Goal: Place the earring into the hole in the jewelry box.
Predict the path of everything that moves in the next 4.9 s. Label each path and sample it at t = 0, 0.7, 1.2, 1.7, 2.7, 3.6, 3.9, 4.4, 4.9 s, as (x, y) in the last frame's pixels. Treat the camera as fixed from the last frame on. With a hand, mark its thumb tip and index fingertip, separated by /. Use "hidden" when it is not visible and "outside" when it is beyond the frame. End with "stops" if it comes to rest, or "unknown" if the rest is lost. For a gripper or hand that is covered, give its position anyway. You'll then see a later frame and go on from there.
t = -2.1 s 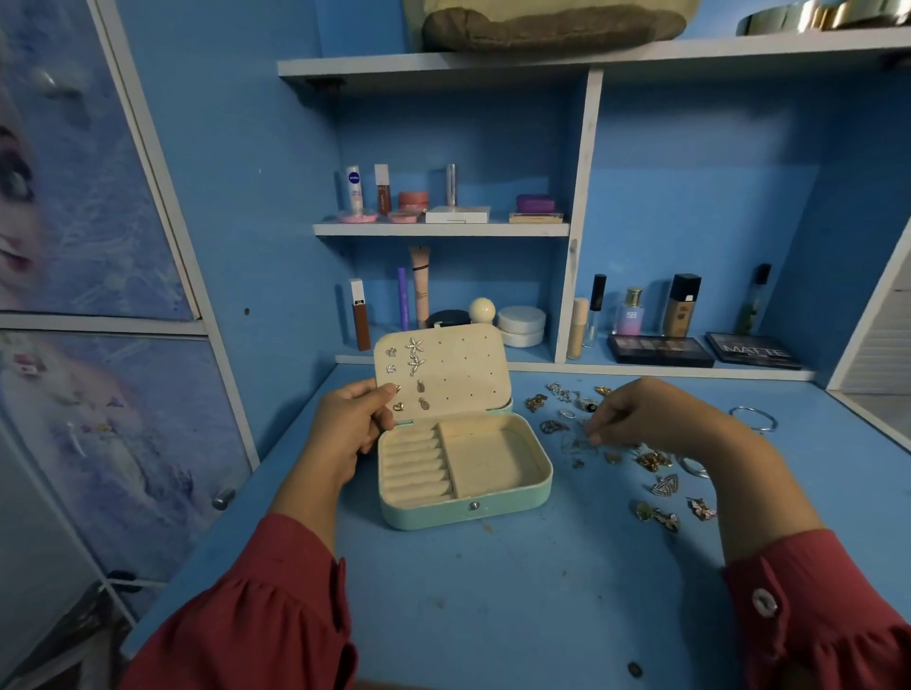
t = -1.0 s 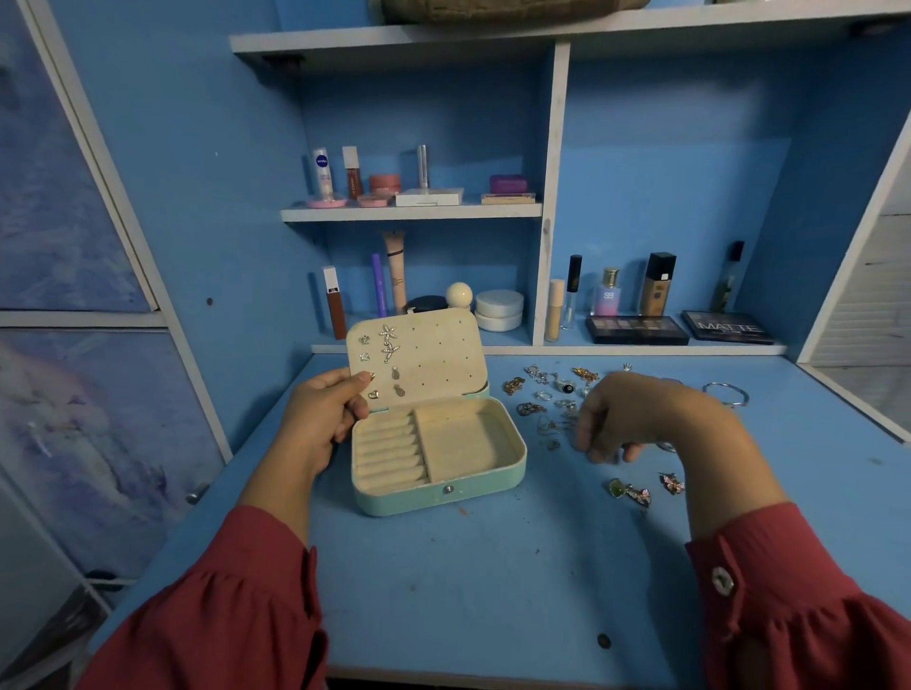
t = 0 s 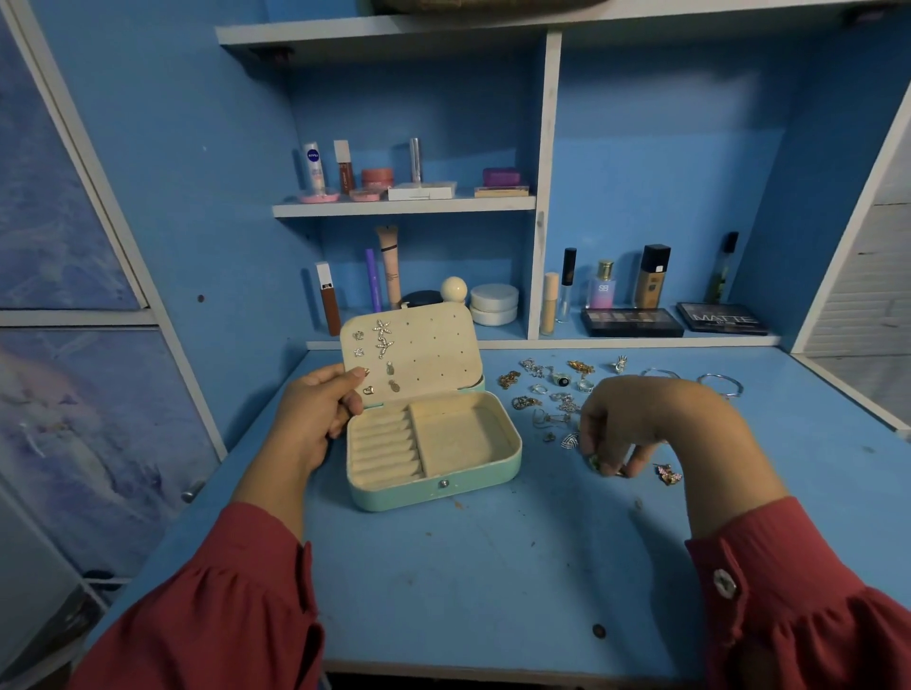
silver triangular earring: (569, 441) (569, 441) (560, 435) (538, 371) (412, 338) (410, 331) (412, 332) (415, 344) hidden
green gem earring: (594, 462) (575, 450) stops
pink and gold earring: (616, 471) (598, 452) stops
left hand: (360, 370)/(369, 370) (360, 371)/(370, 371) (361, 370)/(370, 372) (359, 367)/(369, 367) (357, 363)/(368, 369) (358, 367)/(367, 376) (358, 365)/(368, 368) (354, 319)/(365, 296) (404, 363)/(407, 369)
right hand: (618, 472)/(595, 459) (604, 415)/(586, 407) (562, 440)/(554, 432) (550, 366)/(543, 371) (415, 336)/(417, 334) (422, 322)/(435, 320) (421, 322)/(435, 298) (422, 336)/(444, 325) (436, 378)/(459, 371)

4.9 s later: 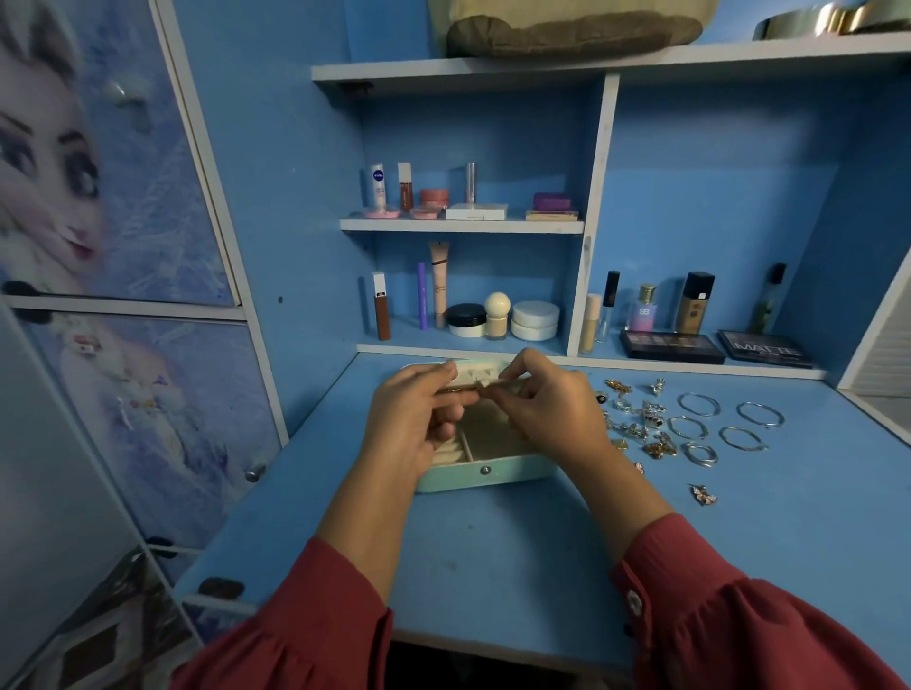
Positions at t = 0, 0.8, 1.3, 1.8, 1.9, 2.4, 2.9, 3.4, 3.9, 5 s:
left hand: (456, 369)/(458, 375) (463, 429)/(463, 410) stops
right hand: (483, 386)/(505, 381) (585, 435)/(580, 437) (579, 442)/(581, 450) (578, 455)/(590, 456) (577, 457)/(589, 458) (552, 383)/(547, 398) (482, 398)/(481, 407) (481, 400)/(476, 410) (484, 403)/(477, 414) (480, 415)/(474, 420)

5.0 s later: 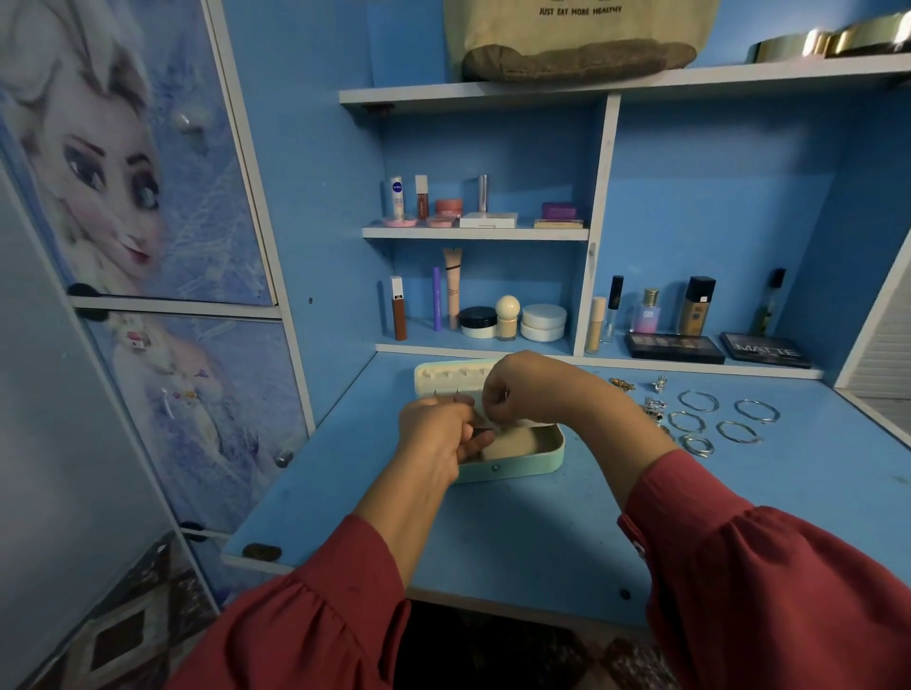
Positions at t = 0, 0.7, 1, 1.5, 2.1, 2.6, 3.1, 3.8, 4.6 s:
mint green jewelry box with cream earring panel: (488, 421) (487, 422) (487, 422) (489, 415) (483, 400) stops
silver triangular earring: hidden hidden hidden hidden hidden (598, 426) (583, 388) (508, 348) (488, 338)
left hand: (471, 419)/(472, 403) (477, 409)/(476, 399) (477, 406)/(473, 397) (453, 358)/(437, 346) (419, 357)/(426, 355) (414, 366)/(415, 360) stops
right hand: (491, 405)/(485, 411) (505, 412)/(494, 403) (503, 417)/(496, 406) (563, 377)/(558, 361) (600, 427)/(599, 422) (599, 426)/(596, 425) (590, 385)/(586, 386) (512, 353)/(509, 343) (497, 339)/(489, 332)

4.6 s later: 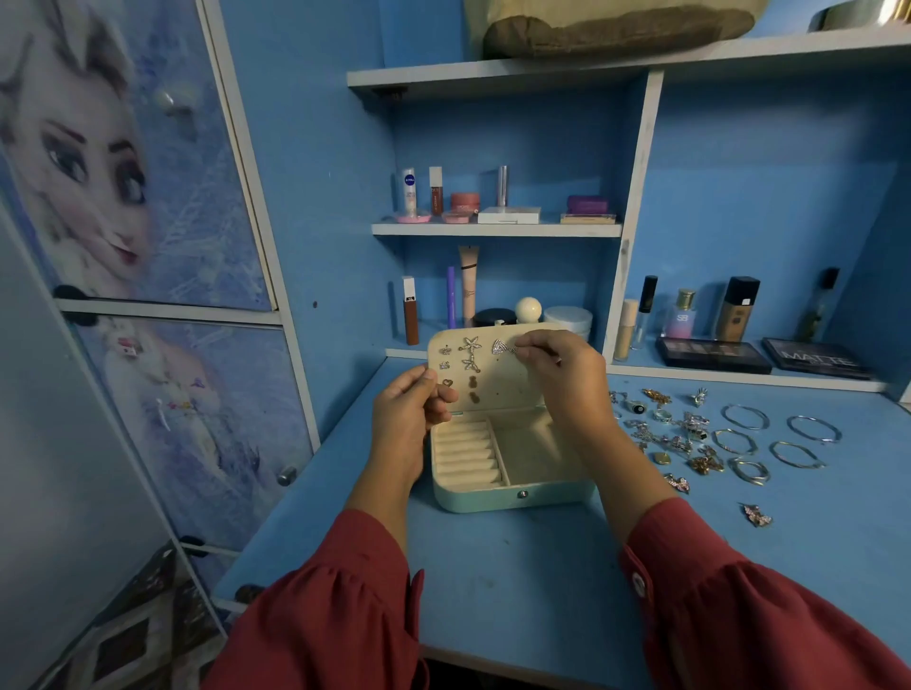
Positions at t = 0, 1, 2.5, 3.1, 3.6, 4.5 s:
mint green jewelry box with cream earring panel: (505, 417) (511, 423) (516, 435) stops
silver triangular earring: (511, 347) (527, 361) hidden hidden hidden hidden
left hand: (432, 376)/(436, 369) (463, 352)/(476, 337) (541, 437)/(540, 422) stops
right hand: (521, 348)/(512, 340) (531, 353)/(547, 341) (612, 459)/(612, 459) (550, 421)/(546, 425) stops

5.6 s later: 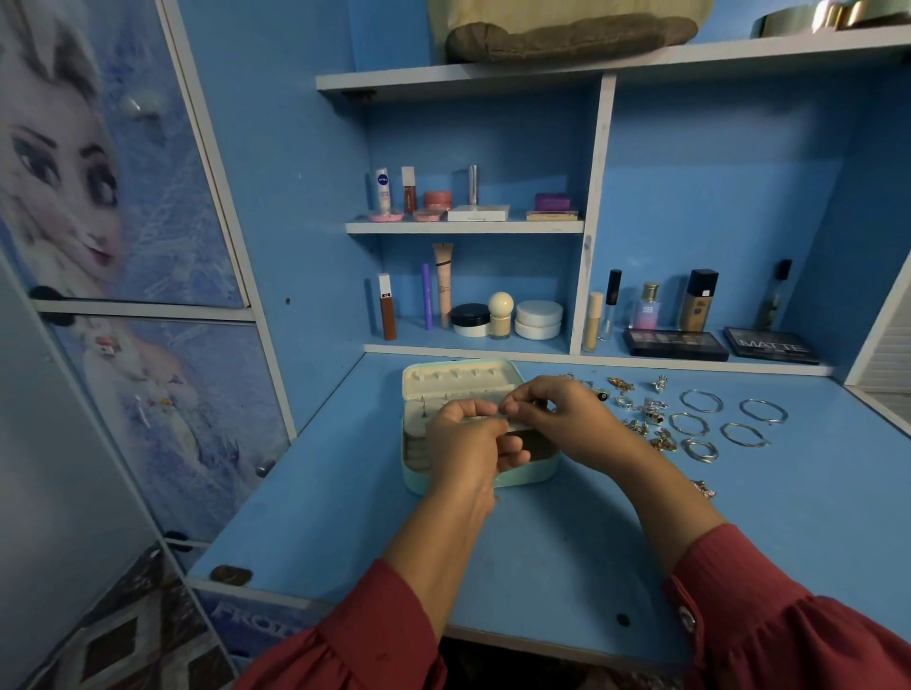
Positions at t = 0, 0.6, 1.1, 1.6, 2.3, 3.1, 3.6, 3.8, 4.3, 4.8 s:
right hand: (506, 401)/(500, 409) (506, 408)/(500, 411) (510, 405)/(506, 407) (514, 403)/(512, 401) (507, 410)/(507, 409) (509, 412)/(509, 416) (510, 411)/(504, 412) (508, 413)/(502, 411) (509, 415)/(499, 414) (545, 412)/(527, 398)

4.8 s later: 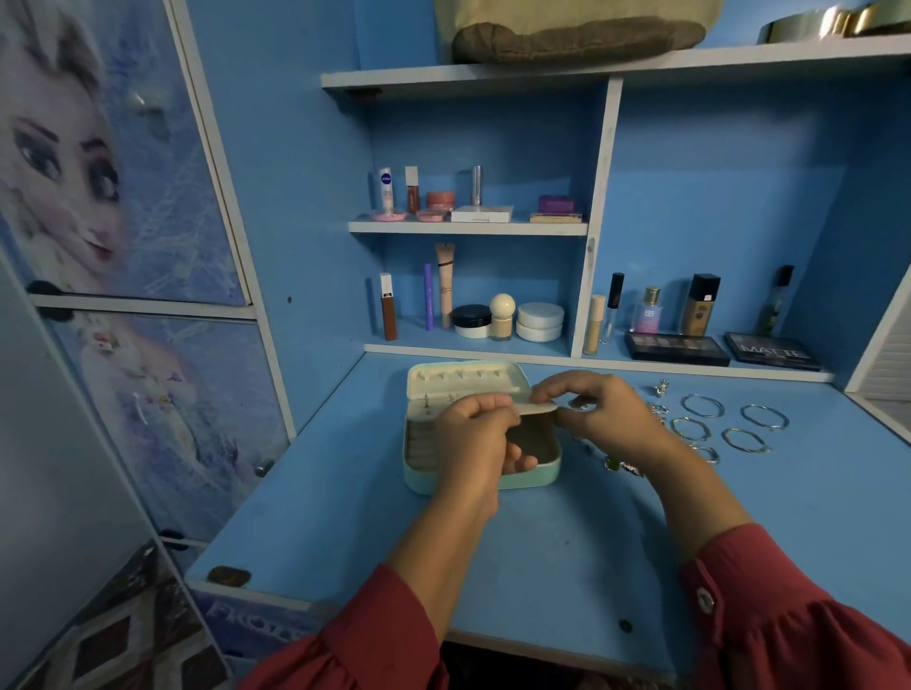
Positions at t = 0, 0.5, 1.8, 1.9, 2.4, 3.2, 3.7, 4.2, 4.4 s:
left hand: (514, 413)/(516, 400) (494, 393)/(484, 355) (416, 366)/(417, 360) (420, 360)/(417, 350) (423, 347)/(422, 337) (424, 348)/(424, 341) (427, 349)/(420, 336) stops
right hand: (547, 415)/(530, 401) (505, 387)/(506, 374) (540, 384)/(537, 363) (532, 384)/(531, 361) (536, 378)/(530, 361) (531, 384)/(530, 363) (523, 391)/(528, 364) stops

